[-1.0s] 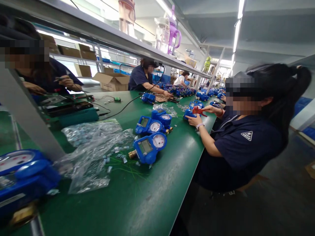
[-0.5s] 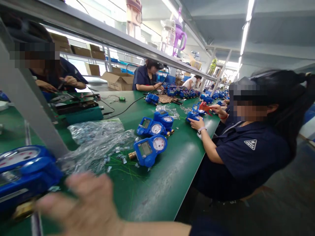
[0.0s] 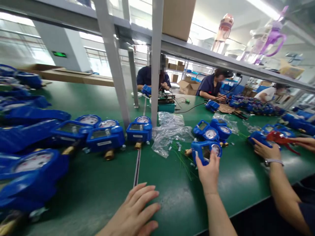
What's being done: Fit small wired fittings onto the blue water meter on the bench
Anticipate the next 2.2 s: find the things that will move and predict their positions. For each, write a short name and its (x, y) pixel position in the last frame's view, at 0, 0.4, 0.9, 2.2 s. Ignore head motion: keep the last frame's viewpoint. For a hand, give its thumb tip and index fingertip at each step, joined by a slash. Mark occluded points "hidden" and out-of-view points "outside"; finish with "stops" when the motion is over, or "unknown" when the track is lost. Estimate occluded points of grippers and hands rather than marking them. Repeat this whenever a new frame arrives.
blue water meter: (207, 151) (223, 164) (144, 179) (172, 171)
left hand: (148, 219)/(159, 211) (158, 183)/(162, 170) (137, 203)/(127, 180) outside
right hand: (197, 156)/(212, 150) (230, 175)/(239, 166) (144, 211)/(144, 190) outside

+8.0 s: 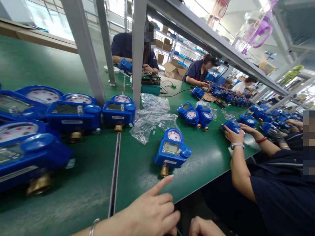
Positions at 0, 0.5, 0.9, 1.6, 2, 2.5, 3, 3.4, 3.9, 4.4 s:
small seal fitting with green wire: hidden hidden (212, 169) (197, 159) (199, 159) (199, 167) (200, 176) (200, 184) (192, 186) (190, 188)
left hand: (175, 232)/(176, 231) (170, 197)/(168, 206) (183, 176)/(182, 172) (184, 171)/(184, 172) (185, 167)/(184, 171) (179, 189)/(175, 198) (174, 208)/(173, 216) (189, 196)/(188, 203) (186, 188)/(186, 196) (184, 188)/(184, 196)

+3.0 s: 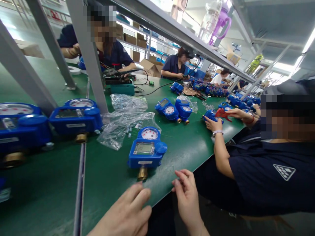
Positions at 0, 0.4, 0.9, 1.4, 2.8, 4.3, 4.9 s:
small seal fitting with green wire: (178, 173) (178, 182) (171, 185) (168, 188) (165, 189) stops
left hand: (150, 216)/(149, 225) (164, 199)/(164, 206) (163, 191)/(163, 198) (161, 191)/(161, 199) (158, 189)/(158, 187) (155, 191)/(156, 191) (155, 192)/(157, 189)
right hand: (177, 182)/(174, 174) (185, 175)/(175, 175) (175, 185)/(168, 180) (172, 190)/(167, 182) (167, 194)/(167, 185) (164, 196)/(165, 186) (163, 197)/(165, 187)

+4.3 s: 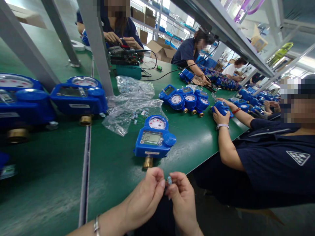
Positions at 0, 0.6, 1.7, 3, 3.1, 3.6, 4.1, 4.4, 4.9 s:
small seal fitting with green wire: (169, 180) (168, 180) (165, 180) (166, 181) (167, 181) (168, 181) (165, 186) (165, 184) (164, 182)
left hand: (160, 182)/(162, 181) (160, 182)/(162, 180) (164, 176)/(164, 179) (164, 179)/(168, 181) (164, 179)/(168, 184) (165, 180)/(169, 184) (166, 178)/(161, 196) (164, 177)/(160, 190) (164, 174)/(159, 189)
right hand: (170, 187)/(171, 177) (169, 188)/(170, 178) (164, 187)/(163, 179) (166, 187)/(161, 189) (168, 184)/(161, 196) (169, 182)/(165, 196) (168, 189)/(169, 197) (167, 184)/(164, 192) (167, 185)/(163, 186)

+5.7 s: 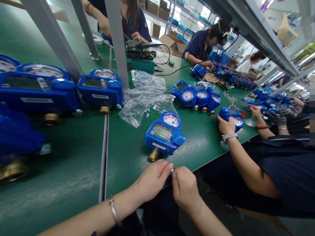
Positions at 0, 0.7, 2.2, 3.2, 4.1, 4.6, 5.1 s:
blue water meter: (165, 134) (165, 134) (165, 134) (175, 144) (175, 130) stops
small seal fitting with green wire: (172, 170) (170, 167) (166, 161) (170, 168) hidden hidden hidden
small seal fitting with green wire: hidden hidden hidden hidden (160, 105) (180, 126) (196, 143)
left hand: (173, 164)/(168, 176) (171, 162)/(167, 175) (166, 156)/(164, 167) (158, 133)/(162, 129) (130, 138)/(127, 152) unknown
right hand: (174, 174)/(171, 179) (173, 170)/(170, 177) (169, 164)/(167, 170) (189, 159)/(189, 148) (179, 153)/(179, 144) (211, 164)/(199, 165) (196, 149)/(196, 146)

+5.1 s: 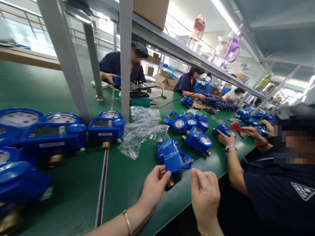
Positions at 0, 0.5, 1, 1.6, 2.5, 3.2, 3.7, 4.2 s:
small seal fitting with green wire: (193, 169) (190, 168) (189, 170) (183, 177) (188, 187) (186, 190) (185, 191) (181, 193)
left hand: (171, 171)/(170, 167) (172, 178)/(173, 174) (171, 178)/(172, 174) (155, 180)/(158, 180) (175, 187)/(168, 194) (175, 191)/(175, 197) (175, 191)/(175, 196) (177, 194)/(176, 199)
right hand: (193, 175)/(193, 171) (189, 175)/(190, 170) (189, 175)/(190, 170) (185, 186)/(184, 173) (193, 188)/(190, 184) (188, 195)/(188, 182) (186, 197)/(186, 184) (182, 202)/(188, 183)

